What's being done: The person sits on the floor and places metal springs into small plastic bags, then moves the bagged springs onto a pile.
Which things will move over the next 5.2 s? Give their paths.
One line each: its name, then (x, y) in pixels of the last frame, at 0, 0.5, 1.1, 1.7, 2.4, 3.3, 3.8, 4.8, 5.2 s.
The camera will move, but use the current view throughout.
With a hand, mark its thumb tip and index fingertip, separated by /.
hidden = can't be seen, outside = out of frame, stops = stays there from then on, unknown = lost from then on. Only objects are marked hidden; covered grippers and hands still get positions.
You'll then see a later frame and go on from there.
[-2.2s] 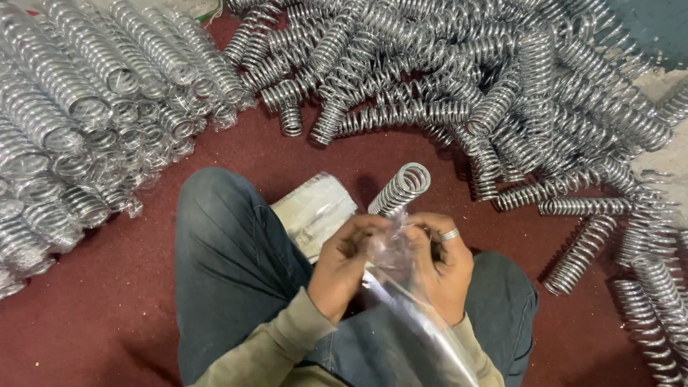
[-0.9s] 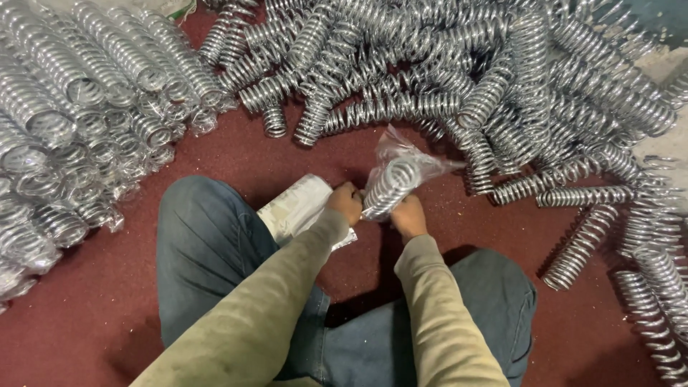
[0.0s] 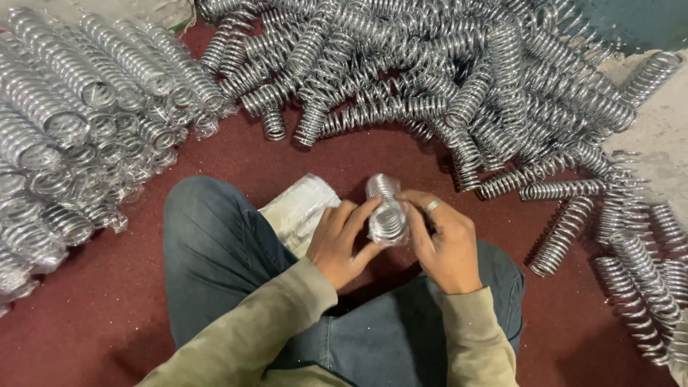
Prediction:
chrome coil spring: (386, 211) (374, 258) (152, 50) (103, 44) stops
chrome coil spring: (562, 235) (562, 235) (565, 235) (560, 212) (380, 186) (378, 183) (378, 183) (375, 177) (376, 207)
clear plastic bag: (386, 211) (367, 253) (152, 50) (103, 44) stops
clear plastic bag: hidden hidden hidden hidden (288, 169) (347, 277) (401, 216) (377, 169) (374, 207)
left hand: (386, 244)/(381, 196) (403, 272)/(409, 244) (166, 76)/(149, 28) (277, 175)/(258, 173) (270, 170)/(265, 151) (364, 218)/(368, 231) (377, 164)/(379, 174) (379, 220)/(363, 206) (383, 222)/(387, 197)
right hand: (408, 205)/(396, 197) (403, 256)/(377, 217) (525, 252)/(539, 248) (536, 205)/(537, 203) (349, 198)/(376, 180) (403, 219)/(401, 233) (405, 176)/(395, 170) (355, 248)/(377, 206) (400, 195)/(392, 196)

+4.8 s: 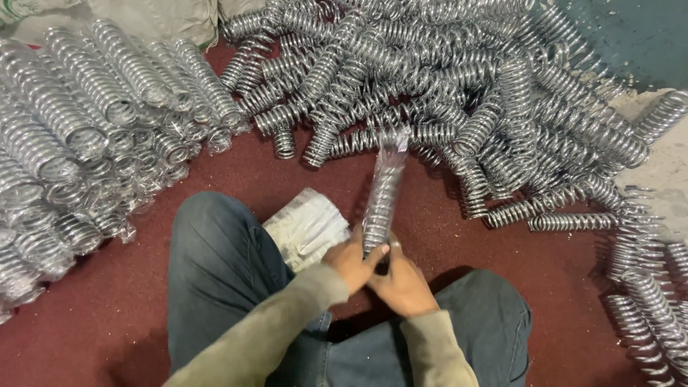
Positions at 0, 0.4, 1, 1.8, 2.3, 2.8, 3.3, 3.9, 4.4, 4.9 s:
chrome coil spring: (382, 204) (381, 235) (370, 230) (395, 274) (41, 89) hidden hidden (87, 76) stops
chrome coil spring: (540, 204) (540, 204) (540, 204) (540, 204) (540, 204) (540, 202) (518, 235) (400, 226) stops
clear plastic bag: (384, 196) (379, 233) (372, 227) (396, 273) (43, 88) hidden hidden (87, 76) stops
clear plastic bag: hidden hidden hidden hidden hidden hidden (310, 223) (292, 185) (347, 330) (344, 305)
left hand: (384, 247)/(368, 232) (388, 249)/(393, 225) (393, 259)/(373, 201) (407, 313)/(377, 263) (98, 115)/outside unknown
right hand: (358, 274)/(382, 232) (406, 225)/(399, 224) (379, 228)/(390, 216) (419, 280)/(399, 249) (393, 286)/(401, 243) (510, 210)/(538, 218) (477, 235)/(484, 229) (377, 242)/(399, 220) (422, 250)/(413, 248) (403, 266)/(399, 273)

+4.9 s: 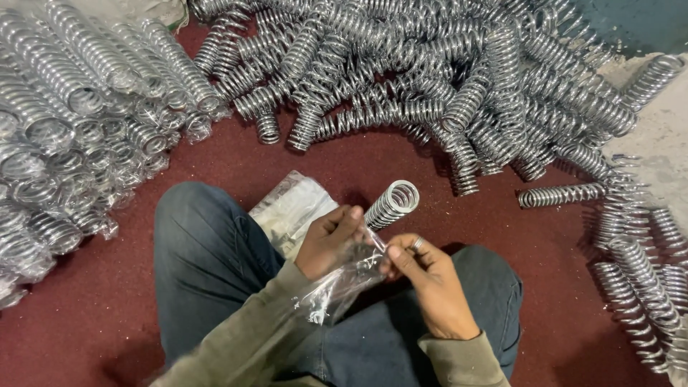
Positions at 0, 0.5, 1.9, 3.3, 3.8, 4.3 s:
chrome coil spring: (391, 205) (391, 205) (387, 199) (390, 204) (365, 220) (375, 291)
clear plastic bag: (333, 288) (479, 181) (397, 185) (398, 202) (367, 218) (376, 288)
left hand: (358, 208)/(363, 240) (375, 181)/(376, 195) (370, 215)/(372, 218) (366, 234)/(362, 201) (379, 265)/(354, 221) (412, 288)/(404, 287)
right hand: (391, 245)/(388, 253) (403, 185)/(394, 194) (405, 203)/(410, 207) (389, 237)/(393, 226) (371, 265)/(376, 229) (391, 282)/(392, 265)

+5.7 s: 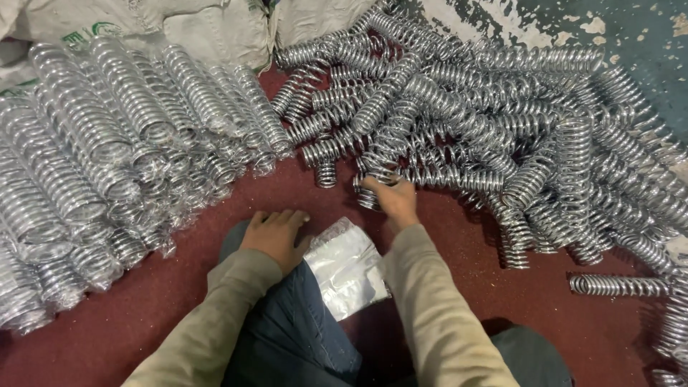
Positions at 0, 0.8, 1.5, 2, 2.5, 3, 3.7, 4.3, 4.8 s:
chrome coil spring: (382, 172) (490, 286) (433, 296) (433, 296) (433, 296) (433, 296) (418, 280) (417, 288) (447, 376)
clear plastic bag: hidden (339, 244) (377, 265) outside outside (436, 366) (412, 268) (420, 288) (450, 380)
clear plastic bag: hidden hidden hidden hidden hidden outside (414, 353) (468, 370) outside
left hand: (311, 241)/(303, 238) (341, 257)/(322, 238) (373, 263)/(361, 244) outside (430, 368)/(431, 370) (431, 295)/(432, 311) (390, 290)/(392, 258) (425, 341)/(401, 285) (463, 384)/(468, 360)
right hand: (361, 187)/(384, 185) (433, 290)/(490, 282) (403, 298)/(460, 256) (465, 356)/(456, 364) (457, 353)/(461, 367) (467, 319)/(462, 324) (418, 281)/(420, 272) (423, 328)/(431, 297) (463, 359)/(474, 329)

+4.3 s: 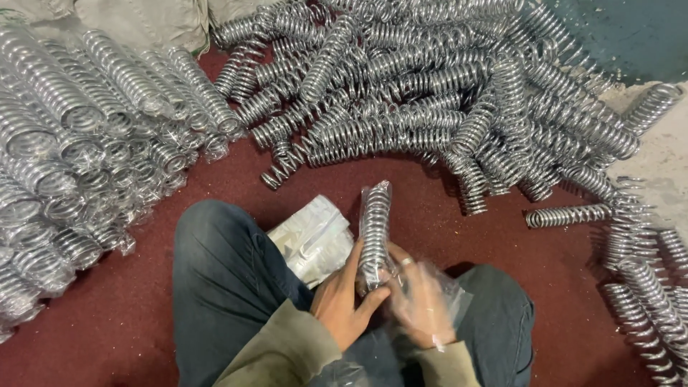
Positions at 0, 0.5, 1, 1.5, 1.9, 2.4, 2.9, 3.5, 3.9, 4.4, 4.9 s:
chrome coil spring: (374, 236) (401, 305) (250, 241) outside hidden hidden hidden hidden hidden hidden hidden
chrome coil spring: (378, 144) (378, 144) (378, 144) (378, 144) (380, 149) (393, 236) stops
clear plastic bag: (374, 234) (400, 305) (249, 241) outside hidden hidden hidden hidden hidden hidden hidden
clear plastic bag: (430, 304) (472, 335) (382, 344) (305, 350) (338, 334) (324, 314) (284, 262) (368, 357) (374, 349) (363, 330) (434, 291)
left hand: (387, 284)/(361, 238) (418, 310)/(420, 288) (249, 260)/(234, 221) (79, 174)/(17, 139) (338, 345)/(331, 336) (326, 287)/(322, 237) (296, 253)/(235, 214) (363, 292)/(381, 297) (373, 295)/(392, 301) (368, 260)/(374, 294) (390, 223)/(392, 227)
right hand: (383, 272)/(389, 244) (417, 290)/(425, 261) (288, 323)/(270, 288) (400, 150)/(416, 136) (397, 141)/(418, 135) (387, 231)/(404, 222) (337, 328)/(339, 321) (423, 291)/(415, 301) (414, 302)/(409, 301) (404, 297)/(406, 305) (417, 225)/(410, 227)

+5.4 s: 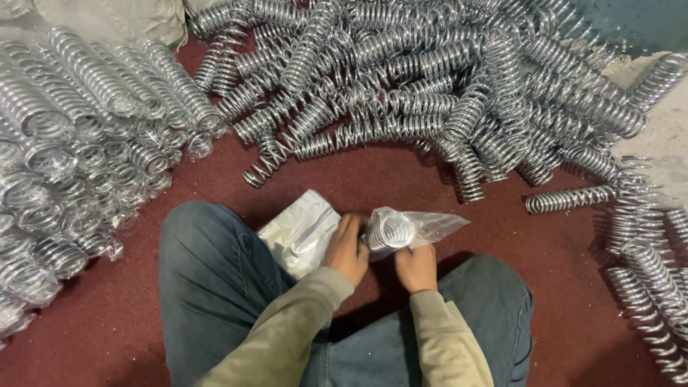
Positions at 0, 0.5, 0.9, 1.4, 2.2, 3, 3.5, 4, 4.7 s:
chrome coil spring: (387, 232) (371, 244) (385, 316) (364, 290) outside hidden hidden hidden hidden
chrome coil spring: (288, 143) (288, 143) (288, 143) (288, 143) (288, 143) (397, 212) (370, 224) (366, 235) (363, 236)
clear plastic bag: (409, 230) (374, 239) (391, 306) (367, 283) outside hidden hidden hidden hidden
clear plastic bag: hidden hidden hidden hidden hidden (303, 233) (302, 221) (292, 211) (337, 328)
left hand: (360, 249)/(366, 225) (380, 288)/(361, 242) (414, 304)/(415, 302) (336, 299)/(328, 276) (87, 210)/(19, 176) (288, 219)/(277, 213) (284, 210)/(276, 206) (272, 195)/(267, 193) (348, 276)/(364, 274)
right hand: (394, 256)/(395, 238) (377, 289)/(385, 249) (391, 316)/(392, 311) (392, 325)/(372, 283) (320, 139)/(331, 121) (367, 224)/(413, 179) (353, 244)/(359, 217) (352, 254)/(397, 211) (389, 265)/(384, 266)

